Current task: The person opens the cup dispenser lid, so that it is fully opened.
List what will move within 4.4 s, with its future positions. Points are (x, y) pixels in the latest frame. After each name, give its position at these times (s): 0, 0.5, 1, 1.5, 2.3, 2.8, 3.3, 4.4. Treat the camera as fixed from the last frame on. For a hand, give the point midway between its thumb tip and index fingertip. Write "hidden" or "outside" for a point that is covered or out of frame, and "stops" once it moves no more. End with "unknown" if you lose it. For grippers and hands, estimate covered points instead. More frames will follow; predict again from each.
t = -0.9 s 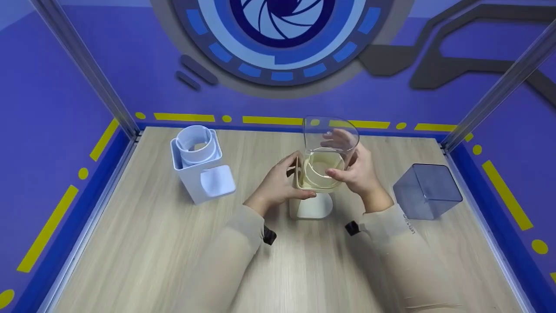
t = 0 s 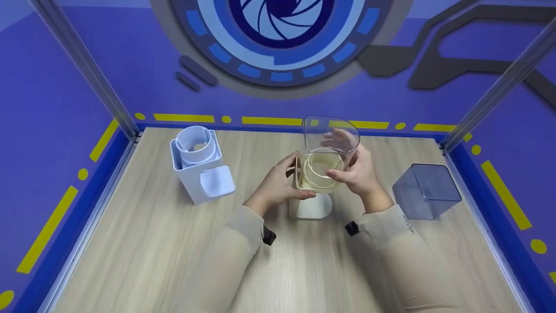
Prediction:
clear plastic dispenser lid: (328, 150) (328, 147) (341, 137) (366, 121) (376, 117) (376, 124) (374, 132) hidden
right hand: (329, 154) (330, 152) (343, 144) (367, 131) (381, 126) (380, 135) (377, 143) unknown

